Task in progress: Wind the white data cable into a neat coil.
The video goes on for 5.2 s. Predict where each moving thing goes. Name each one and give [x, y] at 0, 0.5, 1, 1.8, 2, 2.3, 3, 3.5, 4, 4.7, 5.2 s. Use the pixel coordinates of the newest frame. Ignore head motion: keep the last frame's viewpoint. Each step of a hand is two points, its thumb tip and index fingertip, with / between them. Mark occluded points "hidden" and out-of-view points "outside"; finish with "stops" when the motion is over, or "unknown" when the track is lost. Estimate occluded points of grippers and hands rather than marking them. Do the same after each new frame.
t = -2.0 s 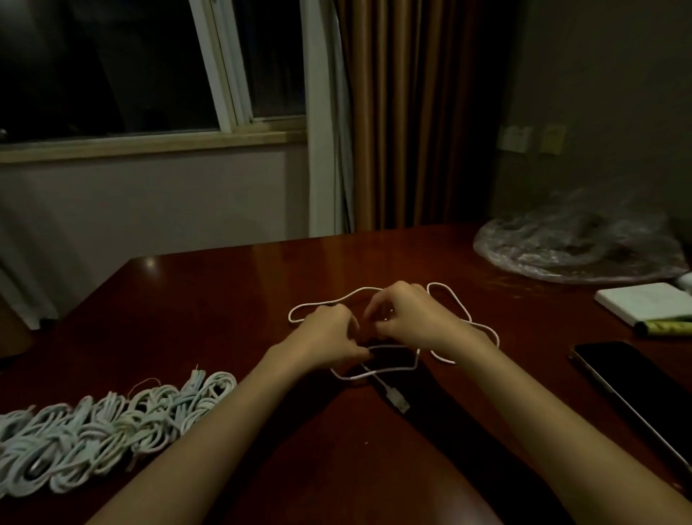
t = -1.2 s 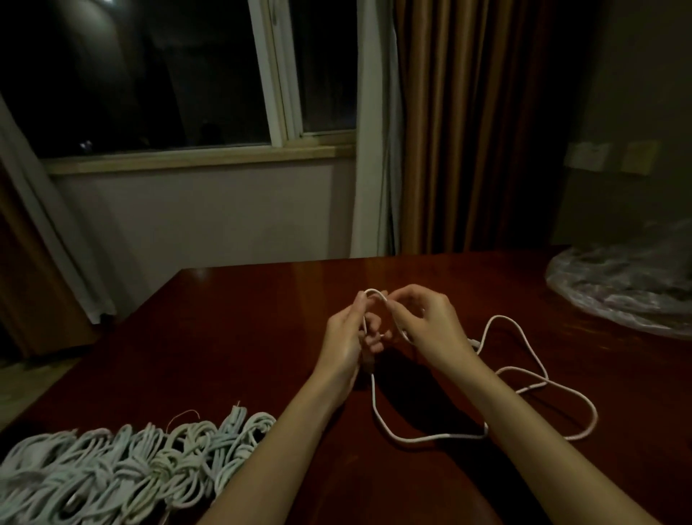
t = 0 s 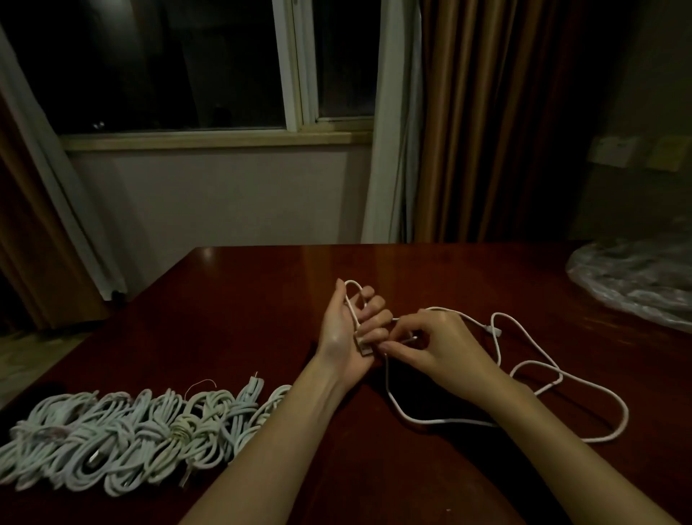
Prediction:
white data cable: [443, 366] [437, 369] [450, 378] [445, 371] [443, 373] [436, 364] [419, 368] [406, 376] [422, 390] [421, 377] [401, 352]
left hand: [340, 277]/[366, 299] [347, 270]/[364, 302] [410, 297]/[426, 348] [421, 300]/[419, 349] [413, 294]/[427, 345] [385, 287]/[415, 310] [334, 279]/[355, 300] [342, 272]/[355, 305] [417, 293]/[439, 328] [431, 303]/[416, 354] [389, 282]/[424, 289]
right hand: [377, 344]/[379, 346] [384, 346]/[385, 347] [386, 346]/[403, 330] [421, 299]/[409, 304] [416, 299]/[406, 301] [413, 304]/[408, 299] [384, 335]/[387, 330] [374, 352]/[374, 346] [379, 350]/[390, 320] [412, 300]/[400, 315] [417, 300]/[414, 300]

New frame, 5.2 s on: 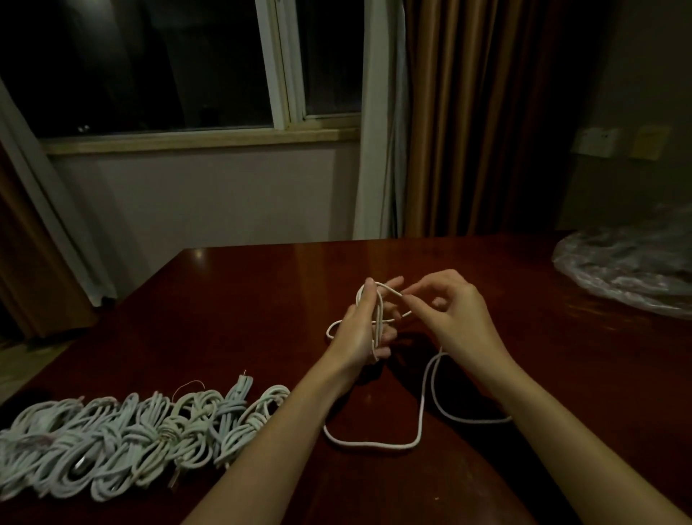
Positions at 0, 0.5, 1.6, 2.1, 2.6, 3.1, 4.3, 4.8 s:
white data cable: [389, 346] [372, 346] [366, 366] [353, 349] [396, 351] [402, 343] [367, 329] [345, 335]
left hand: [375, 277]/[410, 283] [338, 276]/[359, 301] [355, 274]/[363, 311] [305, 268]/[317, 294] [396, 284]/[414, 328] [408, 291]/[397, 334] [339, 268]/[368, 296] [308, 261]/[330, 293]
right hand: [404, 294]/[401, 294] [377, 320]/[376, 324] [353, 356]/[343, 344] [381, 348]/[373, 343] [377, 316]/[382, 299] [400, 283]/[392, 288] [375, 323]/[369, 333] [374, 333]/[370, 328]

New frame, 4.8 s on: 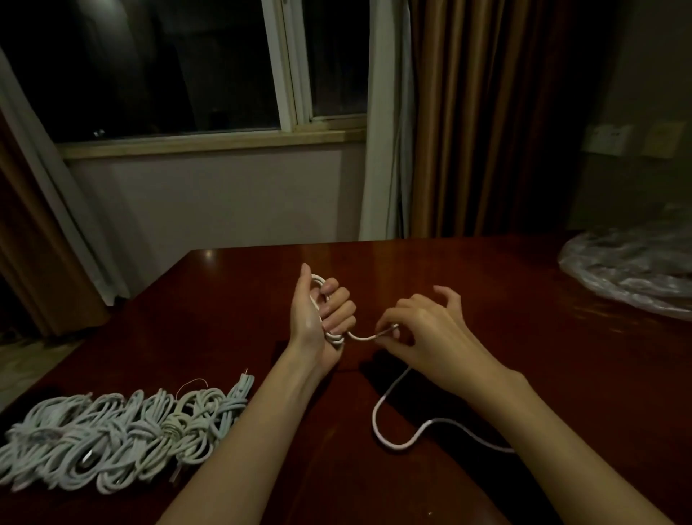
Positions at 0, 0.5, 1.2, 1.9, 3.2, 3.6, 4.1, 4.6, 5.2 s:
white data cable: [344, 336] [376, 337] [386, 341] [380, 325] [338, 332] [357, 326] [365, 332] [370, 328] [390, 335]
left hand: [309, 262]/[329, 294] [382, 272]/[399, 327] [422, 327]/[421, 342] [386, 280]/[412, 325] [320, 261]/[328, 292] [364, 271]/[366, 308] [386, 279]/[384, 328] [389, 283]/[386, 328] [409, 296]/[406, 345]
right hand: [373, 334]/[370, 328] [362, 351]/[367, 326] [383, 308]/[396, 306] [396, 296]/[390, 294] [372, 339]/[373, 338] [356, 354]/[351, 349] [380, 334]/[372, 321] [392, 316]/[391, 316] [398, 293]/[396, 296]

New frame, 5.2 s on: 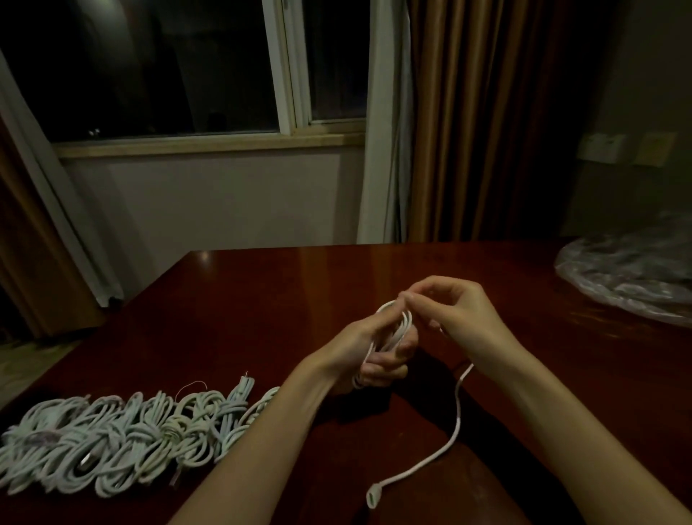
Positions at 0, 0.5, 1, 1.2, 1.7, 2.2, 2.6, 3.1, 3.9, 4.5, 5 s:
white data cable: [391, 338] [375, 326] [357, 322] [387, 325] [392, 322] [374, 331] [363, 327] [397, 342] [368, 312] [396, 347] [358, 307]
left hand: [410, 299]/[407, 348] [373, 277]/[413, 295] [347, 268]/[370, 303] [385, 277]/[419, 303] [401, 285]/[424, 304] [364, 293]/[355, 333] [345, 283]/[342, 325] [386, 294]/[375, 335] [343, 279]/[342, 312] [390, 303]/[379, 344] [335, 281]/[337, 310]
right hand: [400, 295]/[397, 299] [394, 305]/[387, 301] [373, 320]/[369, 312] [367, 346]/[365, 313] [391, 322]/[394, 306] [368, 332]/[391, 346] [374, 310]/[385, 323] [390, 335]/[405, 360] [358, 336]/[360, 368] [395, 304]/[418, 336] [348, 332]/[338, 358]

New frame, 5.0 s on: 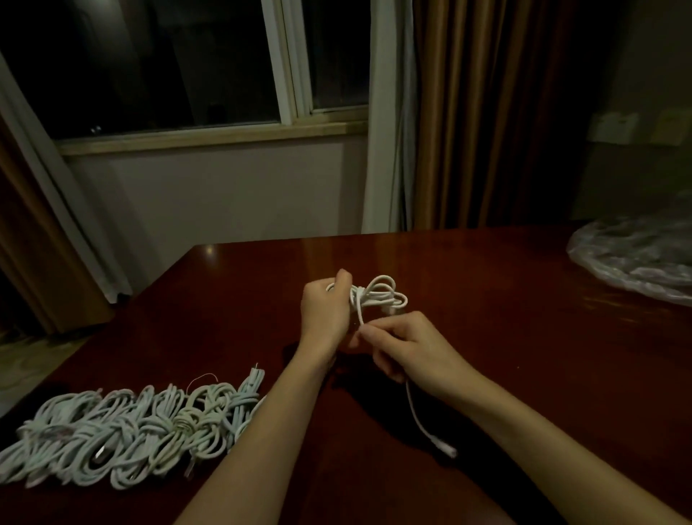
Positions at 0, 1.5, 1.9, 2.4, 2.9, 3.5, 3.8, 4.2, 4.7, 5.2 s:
white data cable: [368, 297] [383, 309] [391, 337] [390, 326] [417, 291] [413, 292] [414, 295] [413, 303] [382, 291] [371, 290]
left hand: [343, 271]/[346, 300] [382, 278]/[382, 307] [398, 294]/[374, 327] [409, 284]/[374, 309] [428, 296]/[431, 303] [416, 267]/[445, 271] [404, 263]/[438, 266] [435, 279]/[441, 290] [391, 274]/[395, 282] [381, 273]/[379, 277]
right hand: [358, 322]/[348, 349] [394, 324]/[394, 346] [384, 328]/[403, 350] [377, 355]/[407, 337] [400, 318]/[420, 310] [389, 314]/[386, 308] [394, 316]/[396, 315] [387, 330]/[384, 321] [384, 309]/[384, 312] [396, 287]/[395, 286]

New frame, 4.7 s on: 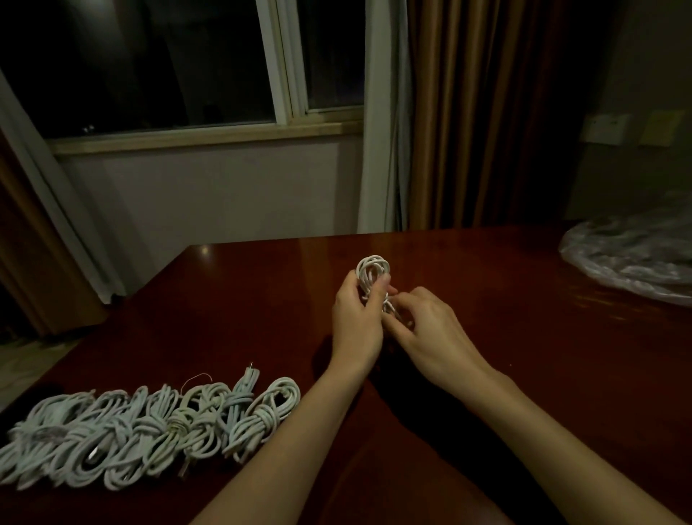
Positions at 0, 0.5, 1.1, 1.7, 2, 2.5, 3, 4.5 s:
white data cable: [376, 290] [365, 289] [390, 291] [409, 301] [400, 301] [409, 302] [411, 293] [321, 397]
left hand: [385, 273]/[389, 281] [375, 272]/[374, 276] [404, 287]/[406, 272] [423, 296]/[432, 276] [395, 277]/[417, 272] [399, 279]/[418, 268] [401, 287]/[402, 274] [314, 398]/[314, 383]
right hand: [379, 308]/[378, 310] [390, 286]/[389, 285] [398, 287]/[389, 303] [409, 285]/[412, 283] [401, 291]/[394, 277] [410, 278]/[415, 266] [417, 281]/[434, 274] [319, 385]/[322, 371]

